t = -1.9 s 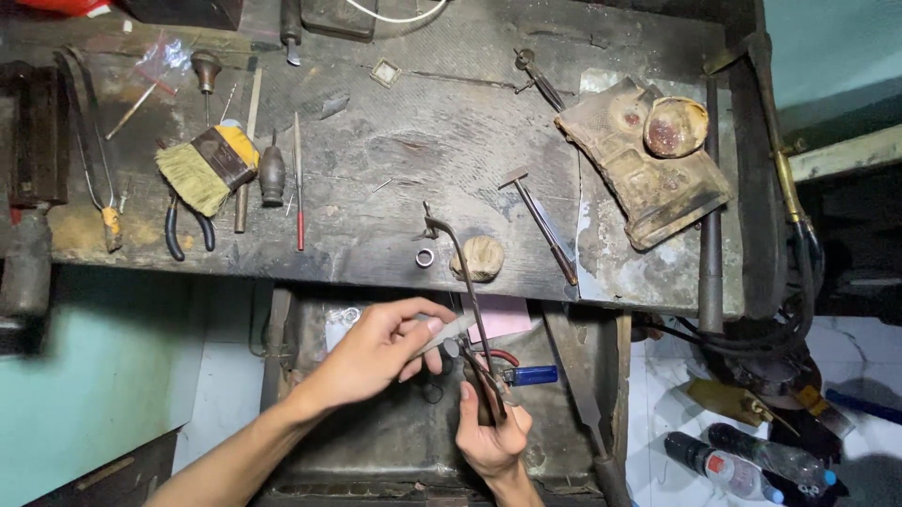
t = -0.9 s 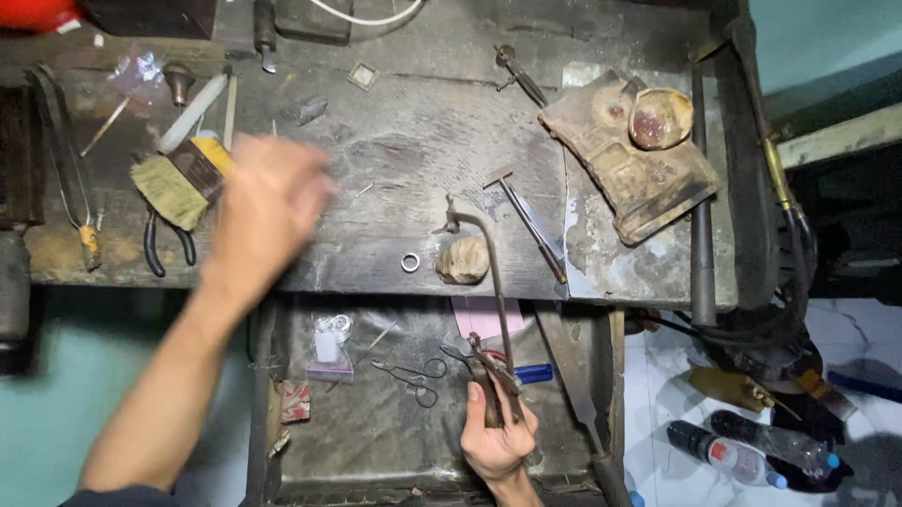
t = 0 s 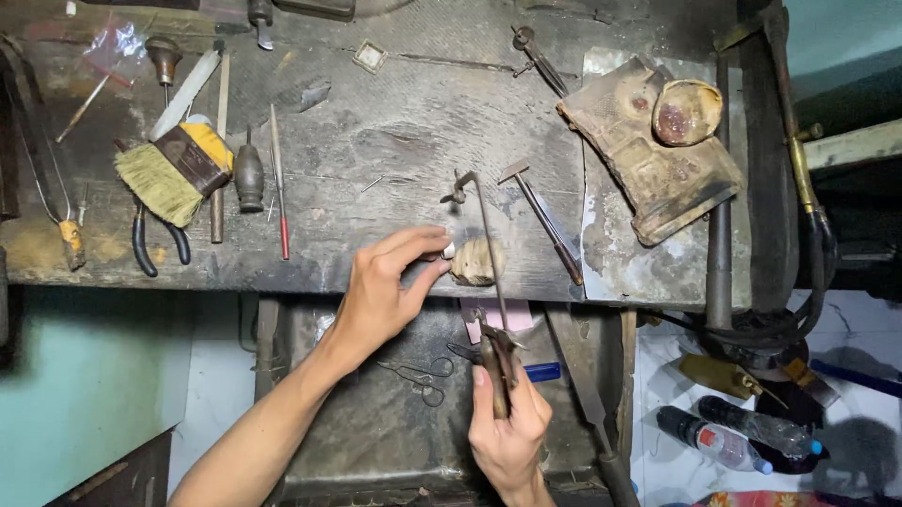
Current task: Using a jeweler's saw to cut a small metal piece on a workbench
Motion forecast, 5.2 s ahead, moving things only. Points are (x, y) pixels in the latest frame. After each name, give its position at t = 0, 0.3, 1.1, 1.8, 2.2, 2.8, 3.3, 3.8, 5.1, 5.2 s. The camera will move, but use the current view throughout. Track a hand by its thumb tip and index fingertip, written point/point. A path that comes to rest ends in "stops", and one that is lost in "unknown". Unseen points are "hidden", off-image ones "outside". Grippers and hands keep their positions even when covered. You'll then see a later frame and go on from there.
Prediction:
jeweler's saw: (499, 289) (477, 282) (469, 272) (460, 285) (459, 283) (458, 267) (458, 269) (465, 299) (469, 278) (469, 278)
left hand: (449, 264)/(449, 244) (443, 254)/(446, 240) (437, 250)/(441, 250) stops
right hand: (479, 373)/(494, 346) (474, 355)/(479, 331) (469, 348)/(472, 323) (466, 361)/(469, 332) (465, 361)/(469, 331) (463, 342)/(467, 313) (465, 348)/(468, 316) (473, 374)/(476, 339) (470, 352)/(472, 325) (469, 353)/(472, 326)

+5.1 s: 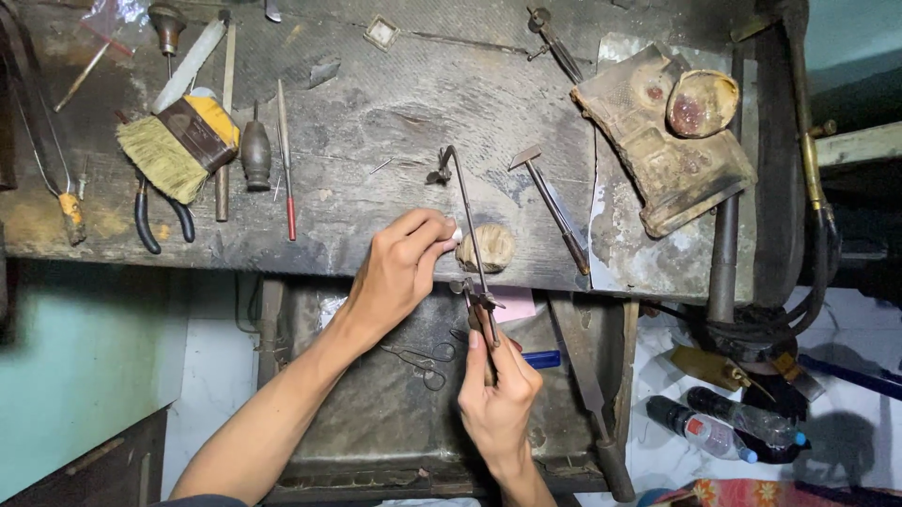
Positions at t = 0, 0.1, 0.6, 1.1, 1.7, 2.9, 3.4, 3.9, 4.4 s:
jeweler's saw: (478, 263) (477, 263) (479, 278) (486, 286) (475, 254) (488, 284) (486, 291) (472, 243) (475, 264)
right hand: (477, 337)/(480, 310) (476, 338)/(479, 311) (480, 353)/(482, 325) (482, 356)/(481, 344) (475, 333)/(477, 300) (483, 357)/(485, 326) (484, 359)/(486, 324) (473, 321)/(475, 289) (475, 339)/(477, 308)

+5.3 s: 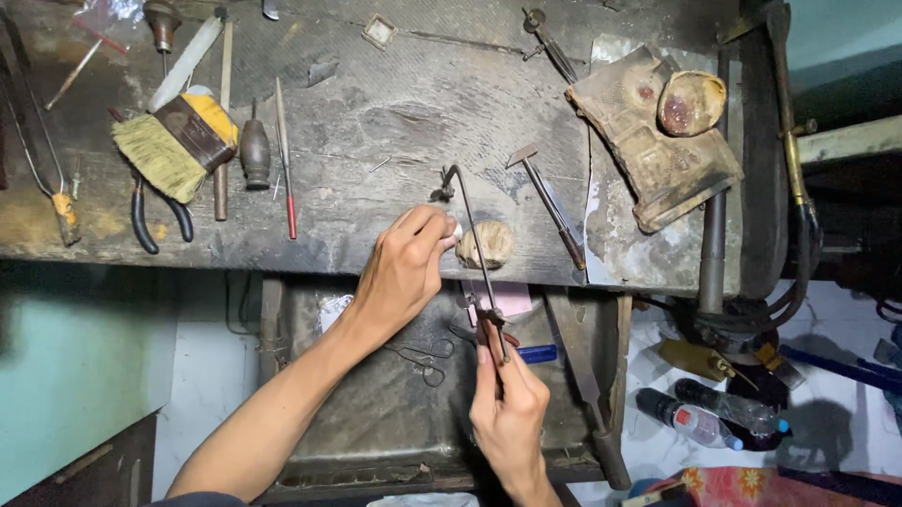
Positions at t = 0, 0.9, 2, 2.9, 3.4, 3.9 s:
jeweler's saw: (486, 282) (478, 259) (474, 242) (486, 284) (478, 255) (479, 255)
right hand: (484, 356)/(485, 326) (479, 334)/(480, 304) (473, 325)/(474, 299) (483, 354)/(483, 327) (474, 327)/(478, 296) (472, 331)/(476, 300)

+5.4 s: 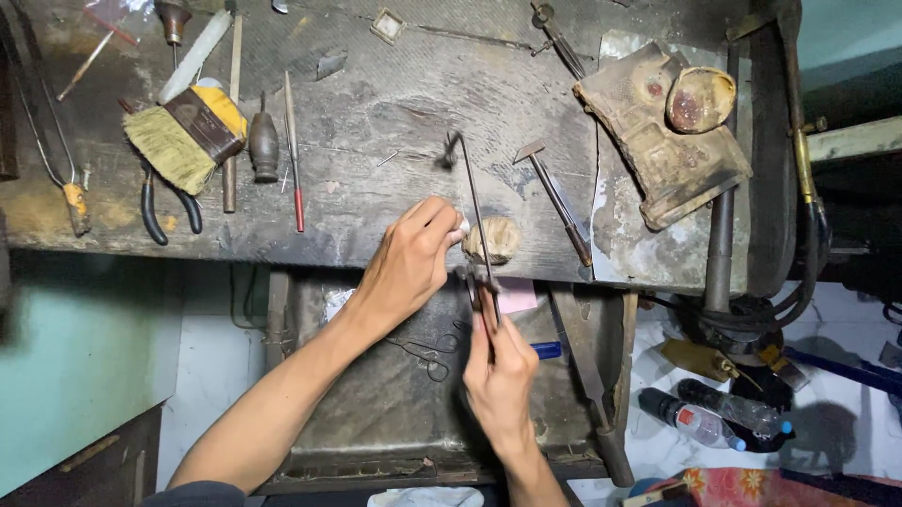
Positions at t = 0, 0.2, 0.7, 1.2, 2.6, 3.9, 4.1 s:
jeweler's saw: (485, 251) (492, 271) (485, 250) (537, 269) (562, 280) (508, 292) (480, 302)
white wax stick: (194, 56) (194, 56) (194, 56) (194, 56) (194, 56) (334, 186) (430, 320)
small silver ring: (464, 225) (464, 225) (465, 225) (464, 226) (441, 226) stops
left hand: (447, 228)/(450, 237) (447, 228)/(449, 238) (448, 231)/(451, 238) (462, 235)/(460, 225) (338, 182)/(317, 157) (291, 197)/(311, 183) (407, 314)/(426, 301)
right hand: (478, 326)/(479, 298) (482, 339)/(484, 310) (476, 324)/(477, 298) (513, 345)/(523, 324) (519, 352)/(534, 332) (493, 364)/(508, 349) (484, 371)/(496, 353)

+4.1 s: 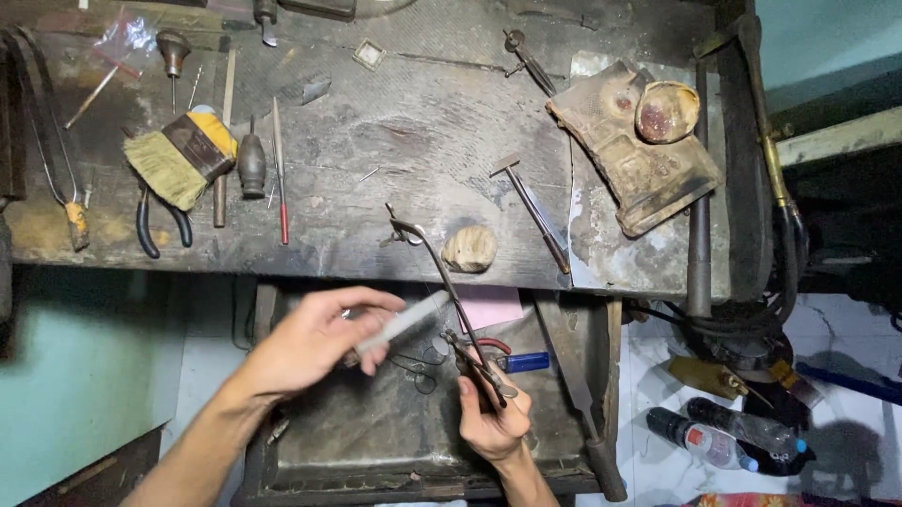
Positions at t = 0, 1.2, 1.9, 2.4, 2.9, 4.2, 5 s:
jeweler's saw: (459, 310) (490, 297) (496, 300) (510, 294) (512, 270) (459, 249) (452, 244)
white wax stick: (402, 324) (181, 65) (217, 55) (207, 65) stops
small silver ring: (414, 235) (414, 235) (414, 235) (422, 226) (442, 242) (435, 232) (435, 232)
left hand: (381, 319)/(402, 308) (179, 65)/(168, 67) (223, 67)/(209, 60) (420, 236)/(426, 217) (442, 250)/(436, 248) (425, 236)/(429, 238) (423, 235)/(425, 240)
right hand: (464, 379)/(475, 361) (474, 372)/(487, 353) (477, 373)/(491, 353) (481, 366)/(496, 346) (479, 350)/(491, 324) (456, 319)/(459, 292) (455, 321)/(455, 296)

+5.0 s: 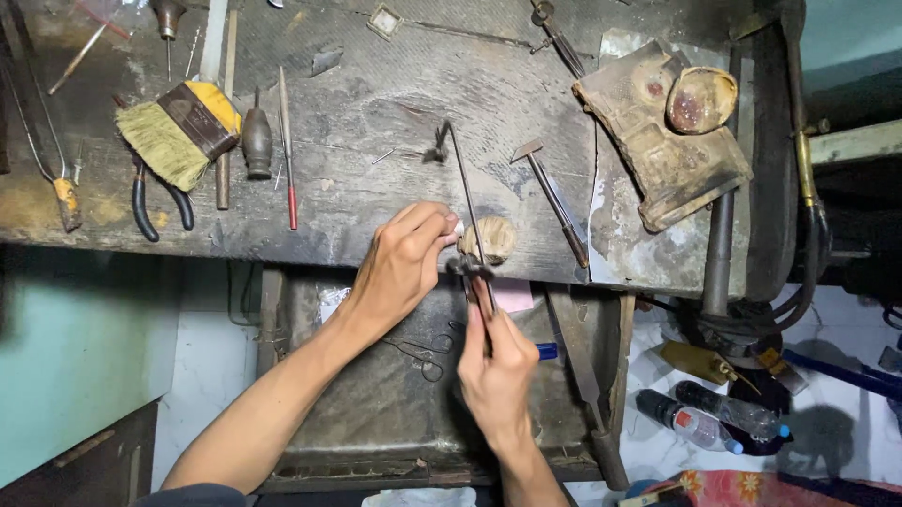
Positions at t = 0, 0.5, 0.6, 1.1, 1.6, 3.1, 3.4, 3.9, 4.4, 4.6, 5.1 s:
jeweler's saw: (475, 239) (483, 271) (489, 282) (480, 243) (489, 285) (484, 256) (482, 260) (479, 251) (489, 281) (478, 251) (489, 282)
right hand: (476, 320)/(476, 293) (484, 347)/(486, 314) (487, 353)/(490, 321) (480, 327)/(482, 294) (490, 358)/(493, 322) (481, 334)/(484, 304) (476, 330)/(480, 303) (476, 328)/(478, 298) (481, 350)/(486, 316) (475, 328)/(477, 296) (481, 352)/(485, 324)

